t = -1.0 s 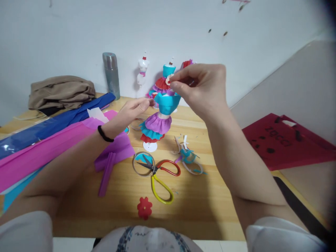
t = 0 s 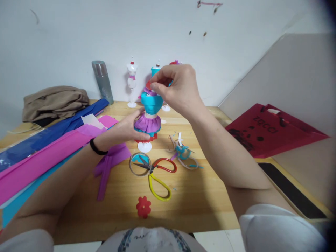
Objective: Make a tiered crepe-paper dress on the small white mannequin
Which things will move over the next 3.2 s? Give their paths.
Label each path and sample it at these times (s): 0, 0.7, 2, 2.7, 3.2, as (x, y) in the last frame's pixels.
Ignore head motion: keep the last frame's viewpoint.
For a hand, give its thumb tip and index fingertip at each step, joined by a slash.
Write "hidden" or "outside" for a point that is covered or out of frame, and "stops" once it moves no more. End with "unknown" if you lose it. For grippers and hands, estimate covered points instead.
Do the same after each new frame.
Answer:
small white mannequin in tiered crepe-paper dress: (149, 122) (139, 119) (143, 123) (147, 123) (147, 123)
left hand: (153, 136)/(154, 112) (146, 111)/(148, 110) (152, 117)/(153, 117) (158, 124)/(154, 120) unknown
right hand: (146, 85)/(151, 88) (158, 120)/(157, 112) (158, 121)/(157, 117) (160, 123)/(157, 119) (161, 123)/(157, 120)

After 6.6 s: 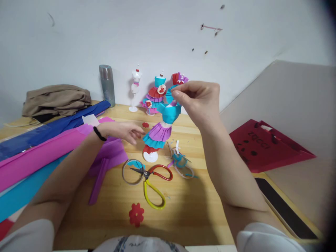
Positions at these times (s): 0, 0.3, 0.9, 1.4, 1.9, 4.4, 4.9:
small white mannequin in tiered crepe-paper dress: (161, 132) (155, 127) (151, 128) (148, 124) (149, 124) (150, 124) (152, 125)
right hand: (172, 92)/(171, 96) (156, 89)/(163, 93) (157, 90)/(158, 90) (156, 135)/(161, 137) (156, 132)/(161, 131) (156, 130)/(159, 129) (156, 132)/(159, 132)

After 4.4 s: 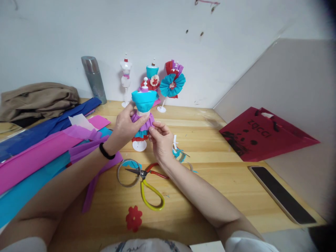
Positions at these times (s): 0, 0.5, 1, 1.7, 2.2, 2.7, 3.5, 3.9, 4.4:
small white mannequin in tiered crepe-paper dress: (142, 121) (144, 122) (143, 123) (138, 122) (132, 125) (134, 126) (134, 129) (129, 123) (127, 116)
right hand: (149, 128)/(153, 125) (149, 129)/(153, 129) (162, 123)/(160, 125) (170, 109)/(170, 104) (162, 143)/(162, 145) (161, 134)/(161, 137) (156, 144)/(159, 148) (158, 176)/(155, 175) (154, 184)/(144, 171)

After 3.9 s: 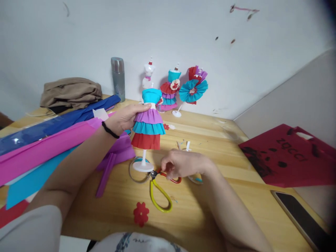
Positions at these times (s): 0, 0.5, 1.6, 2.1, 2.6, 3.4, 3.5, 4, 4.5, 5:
small white mannequin in tiered crepe-paper dress: (149, 121) (146, 114) (148, 115) (160, 124) (158, 117) (158, 134) (157, 134) (152, 126) stops
scissors with red and yellow handles: (154, 176) (154, 175) (184, 163) (201, 78) (207, 58) (194, 66) (192, 68) (223, 89) (198, 163) (192, 158)
left hand: (153, 106)/(155, 108) (146, 98)/(152, 101) (155, 105)/(150, 110) (169, 122)/(160, 125) (163, 105)/(163, 96) unknown
right hand: (170, 178)/(166, 176) (164, 185)/(155, 170) (183, 170)/(182, 163) (178, 82)/(200, 79) (188, 68)/(207, 57) (175, 83)/(182, 72) (174, 84)/(180, 74) (216, 98)/(209, 95) (219, 186)/(178, 169) (201, 173)/(175, 161)

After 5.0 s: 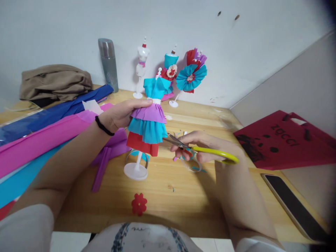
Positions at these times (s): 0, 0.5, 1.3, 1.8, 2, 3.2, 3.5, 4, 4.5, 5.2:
small white mannequin in tiered crepe-paper dress: (149, 119) (149, 123) (150, 128) (150, 130) (150, 130) (150, 128) (150, 127) (151, 130) stops
scissors with red and yellow handles: (190, 148) (187, 152) (178, 154) (179, 156) (179, 156) (183, 154) (183, 153) (179, 154) (177, 153) (176, 153)
left hand: (153, 102)/(153, 106) (156, 109)/(159, 114) (160, 117)/(159, 126) (160, 119)/(156, 126) (160, 118)/(155, 126) (159, 117)/(157, 123) (159, 116)/(154, 122) (162, 118)/(152, 125) (162, 119)/(155, 126) (164, 121)/(154, 127)
right hand: (199, 164)/(172, 153) (188, 166)/(170, 156) (178, 170)/(169, 161) (178, 172)/(173, 164) (178, 171)/(175, 164) (180, 171)/(176, 162) (178, 168)/(176, 162) (175, 168)/(173, 161) (173, 166)/(171, 159) (171, 166)/(173, 161)

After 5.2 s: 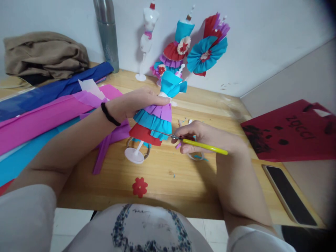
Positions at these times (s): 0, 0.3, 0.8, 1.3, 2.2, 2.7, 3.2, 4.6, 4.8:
small white mannequin in tiered crepe-paper dress: (156, 115) (157, 115) (157, 115) (157, 115) (157, 114) (157, 114) (157, 114) (147, 99) (146, 95)
scissors with red and yellow handles: (181, 140) (182, 139) (182, 139) (182, 141) (180, 140) (179, 140) (179, 139) hidden (202, 139)
left hand: (171, 104)/(159, 110) (171, 102)/(157, 110) (171, 104)/(160, 112) (170, 104)/(159, 111) (168, 101)/(157, 108) (171, 101)/(159, 108) (172, 102)/(159, 109) (156, 83)/(156, 88) (153, 79)/(152, 82)
right hand: (176, 153)/(176, 148) (177, 153)/(180, 149) (178, 153)/(183, 150) (180, 158)/(178, 149) stops

